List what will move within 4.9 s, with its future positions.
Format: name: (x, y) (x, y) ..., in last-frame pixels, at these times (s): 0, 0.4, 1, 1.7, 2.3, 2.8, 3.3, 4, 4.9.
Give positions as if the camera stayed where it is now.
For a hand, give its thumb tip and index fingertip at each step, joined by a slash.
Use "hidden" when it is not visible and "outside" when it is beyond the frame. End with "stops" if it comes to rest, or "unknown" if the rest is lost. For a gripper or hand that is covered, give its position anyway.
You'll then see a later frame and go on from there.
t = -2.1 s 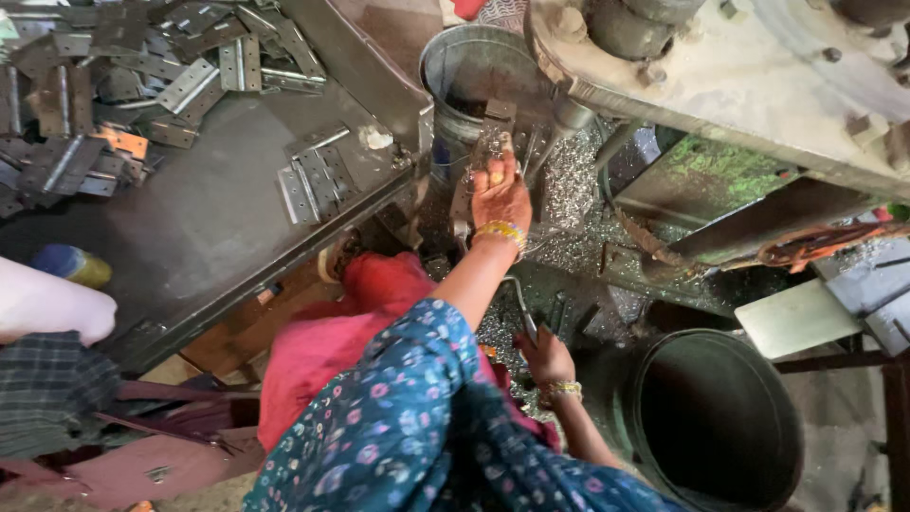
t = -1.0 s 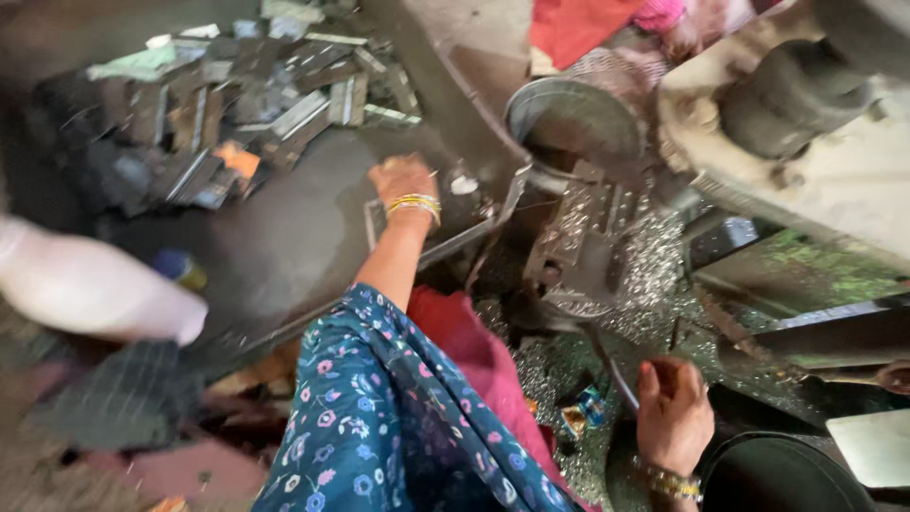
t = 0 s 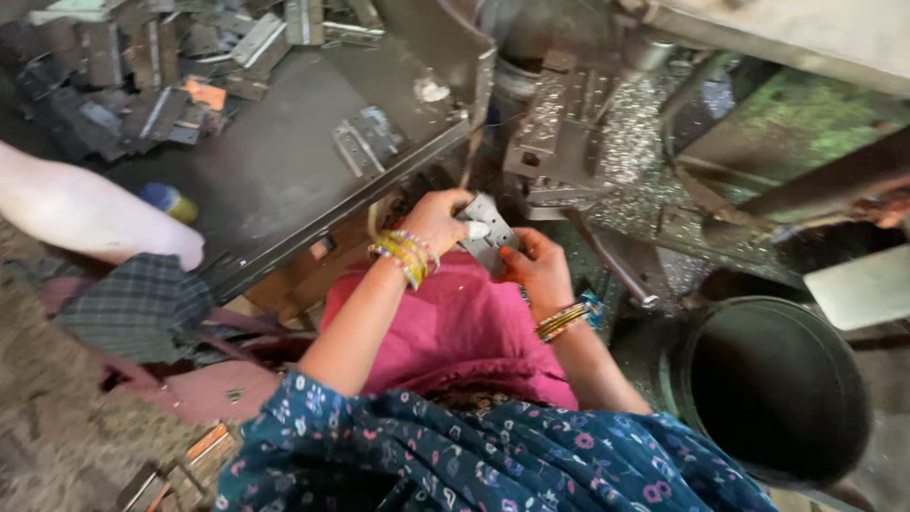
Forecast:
bent metal lever handle: (611, 263) (590, 254) (575, 268) (569, 270) (578, 259) (594, 248) (593, 246) (577, 270) (570, 271)
steel hinge: (488, 232) (567, 152) (555, 128) (557, 107) (560, 104) (569, 112) (560, 160) (560, 121) (560, 100)
left hand: (487, 229)/(481, 212) (580, 187)/(584, 165) (567, 163)/(560, 153) (573, 140)/(567, 117) (575, 134)/(572, 113) (585, 142)/(580, 121) (563, 196)/(548, 189) (577, 154)/(567, 144) (568, 142)/(562, 125)
right hand: (507, 247)/(509, 229) (577, 269)/(605, 261) (576, 283)/(589, 293) (567, 290)/(582, 299) (580, 280)/(605, 271) (618, 228)/(632, 219) (614, 236)/(623, 230) (569, 285)/(590, 297) (563, 286)/(580, 299)

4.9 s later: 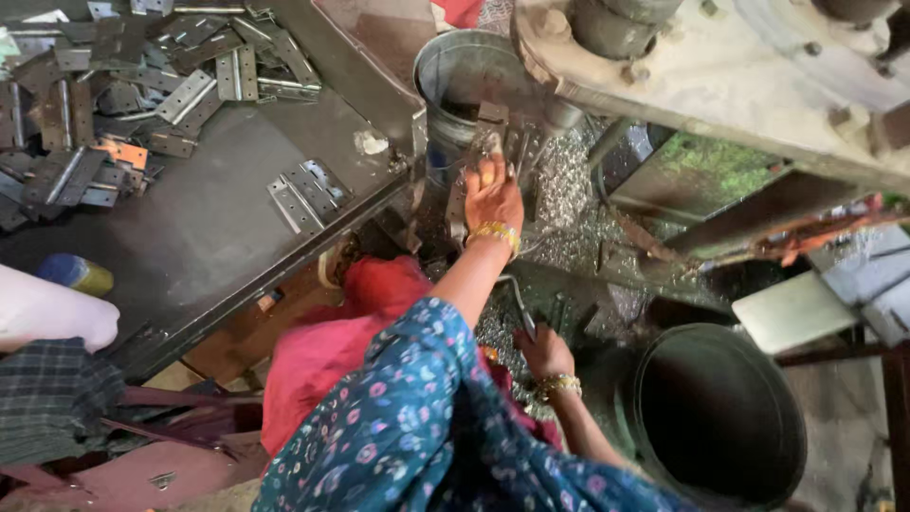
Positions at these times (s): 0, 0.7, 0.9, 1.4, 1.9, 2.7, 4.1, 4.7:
bent metal lever handle: (522, 309) (529, 297) (549, 302) (547, 297) (532, 292) (527, 297) (522, 310) (525, 298)
steel hinge: (297, 202) (297, 202) (302, 196) (317, 178) (509, 198) (501, 175) (495, 160) (494, 155)
left hand: (510, 186)/(503, 170) (487, 201)/(494, 182) (364, 197)/(360, 184) (327, 168)/(315, 160) (530, 233)/(524, 214) (512, 198)/(507, 186) (508, 191)/(507, 180) (508, 180)/(505, 166)
right hand: (516, 325)/(534, 336) (533, 321)/(535, 321) (573, 282)/(592, 279) (571, 279)/(584, 276) (536, 297)/(559, 294) (533, 317)/(547, 325) (514, 330)/(530, 341) (531, 321)/(543, 321)

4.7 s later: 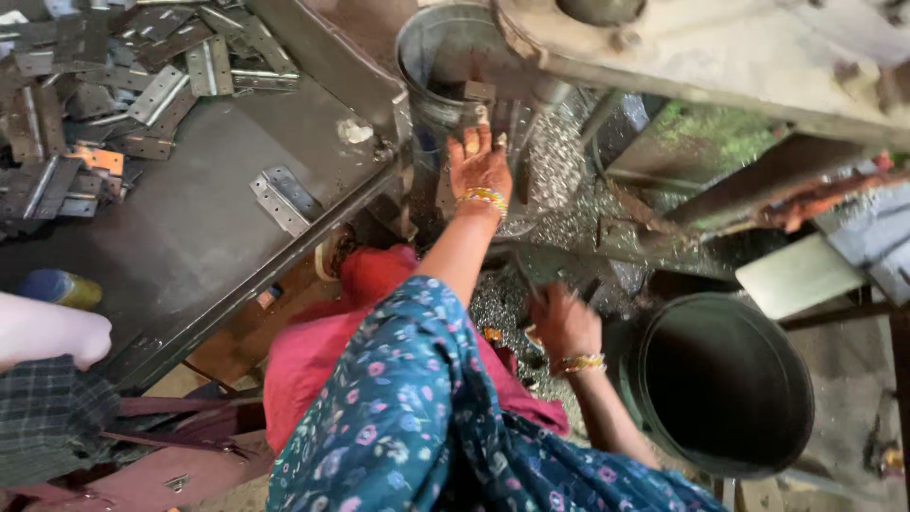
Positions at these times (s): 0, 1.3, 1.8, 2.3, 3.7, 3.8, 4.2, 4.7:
bent metal lever handle: (525, 279) (528, 266) (529, 270) (527, 281) (533, 261) stops
steel hinge: (483, 134) (498, 174) (489, 151) (489, 137) hidden hidden hidden hidden
steel hinge: (286, 201) (286, 201) (286, 201) (286, 201) (293, 197) (292, 191) (316, 155) (497, 181)
left hand: (501, 159)/(496, 143) (509, 202)/(496, 183) (519, 182)/(498, 172) (508, 162)/(499, 148) (284, 186)/(267, 180) (284, 181)/(267, 172) (290, 149)/(277, 144) (480, 182)/(472, 171)
right hand: (532, 301)/(544, 300) (550, 267)/(562, 264) (533, 299)/(550, 305) (527, 309)/(542, 316) (578, 223)/(593, 216) (572, 224)/(588, 219) (559, 247)/(572, 239) (553, 251)/(566, 243)

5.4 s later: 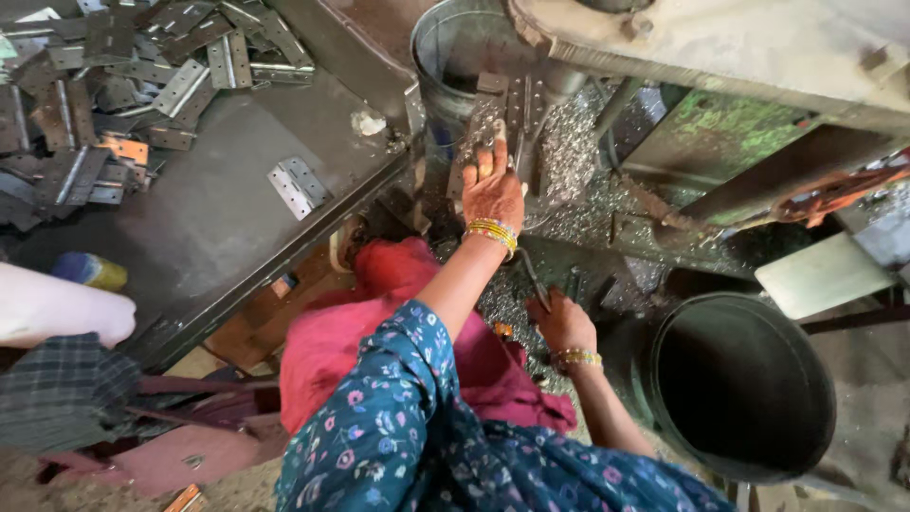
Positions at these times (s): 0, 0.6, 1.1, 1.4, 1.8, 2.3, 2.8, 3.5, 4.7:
steel hinge: (500, 154) (503, 145) (498, 132) (500, 123) (498, 126) (502, 118) (508, 143) (499, 169) (503, 153)
left hand: (513, 186)/(504, 177) (512, 181)/(507, 154) (511, 177)/(508, 177) (515, 163)/(510, 157) (513, 159)/(507, 145) (514, 149)/(508, 134) (521, 184)/(508, 171) (504, 195)/(493, 189) (519, 188)/(507, 182)
right hand: (527, 300)/(547, 308) (543, 300)/(561, 308) (534, 296)/(552, 308) (543, 294)/(562, 305) (539, 298)/(556, 309) (545, 295)/(564, 309) (565, 257)/(575, 253) (543, 265)/(554, 264) (543, 292)/(561, 300)

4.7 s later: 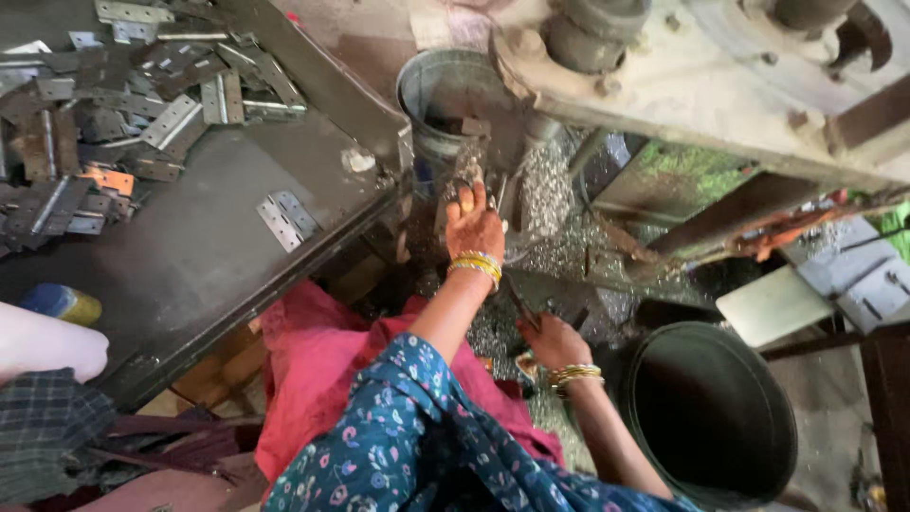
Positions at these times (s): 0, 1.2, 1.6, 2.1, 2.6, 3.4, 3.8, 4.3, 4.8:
bent metal lever handle: (520, 304) (522, 317) (519, 317) (535, 290) (529, 290) (521, 298) (523, 301) (519, 303) (514, 315)
steel hinge: (483, 192) (481, 167) (485, 159) hidden hidden hidden hidden hidden hidden
steel hinge: (287, 220) (287, 220) (287, 220) (292, 212) (303, 223) (483, 193) (481, 185) (484, 169) (483, 167)
left hand: (498, 225)/(487, 219) (497, 207)/(492, 200) (502, 185)/(496, 173) (296, 192)/(273, 176) (318, 228)/(318, 227) (503, 225)/(488, 210) (502, 215)/(492, 202) (498, 202)/(492, 188) (501, 191)/(499, 166)
right hand: (522, 325)/(539, 332) (515, 338)/(528, 345) (515, 348)/(521, 352) (557, 282)/(571, 277) (548, 288)/(558, 286) (522, 321)/(535, 316) (529, 334)/(540, 327) (526, 335)/(545, 339) (518, 334)/(531, 343)

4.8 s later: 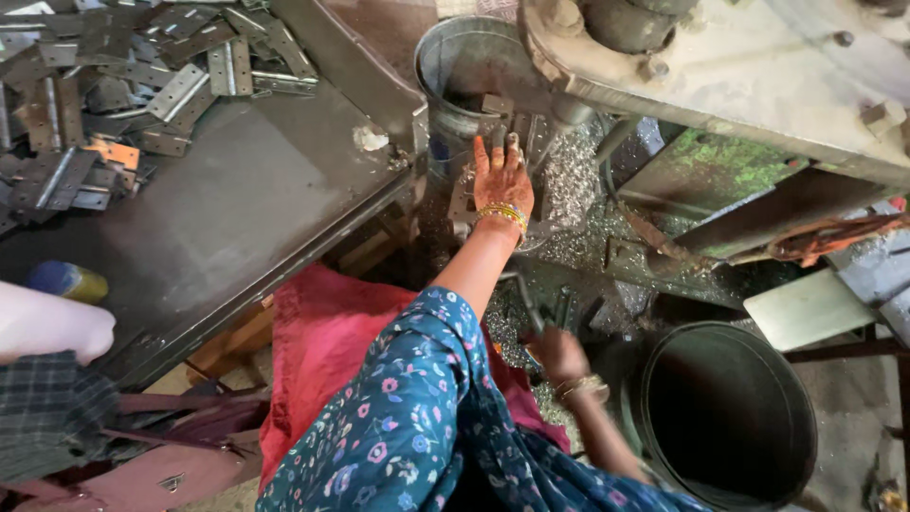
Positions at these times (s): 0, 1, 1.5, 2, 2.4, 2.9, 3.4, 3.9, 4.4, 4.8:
bent metal lever handle: (528, 304) (554, 291) (535, 278) (535, 289) (537, 291) (536, 300) (547, 277) stops
steel hinge: (503, 148) (514, 177) (508, 174) (504, 158) (500, 145) (498, 133) hidden hidden hidden hidden
small bunch of steel hinges: hidden hidden hidden (230, 67) (230, 67) (230, 67) (230, 67) (245, 74) (235, 84) (294, 199)
left hand: (521, 173)/(519, 146) (531, 196)/(523, 182) (520, 201)/(513, 186) (518, 193)/(513, 178) (515, 182)/(511, 170) (523, 175)/(514, 155) (437, 194)/(434, 190) (314, 99)/(309, 91) (264, 97)/(258, 90) (323, 211)/(284, 179)
right hand: (530, 323)/(543, 332) (571, 264)/(582, 259) (546, 295)/(562, 284) (538, 328)/(548, 323) (538, 323)/(552, 322) (535, 326)/(549, 330) (606, 299)/(599, 291) (644, 255)/(649, 264) (641, 236)/(644, 247) (594, 260)/(609, 272)

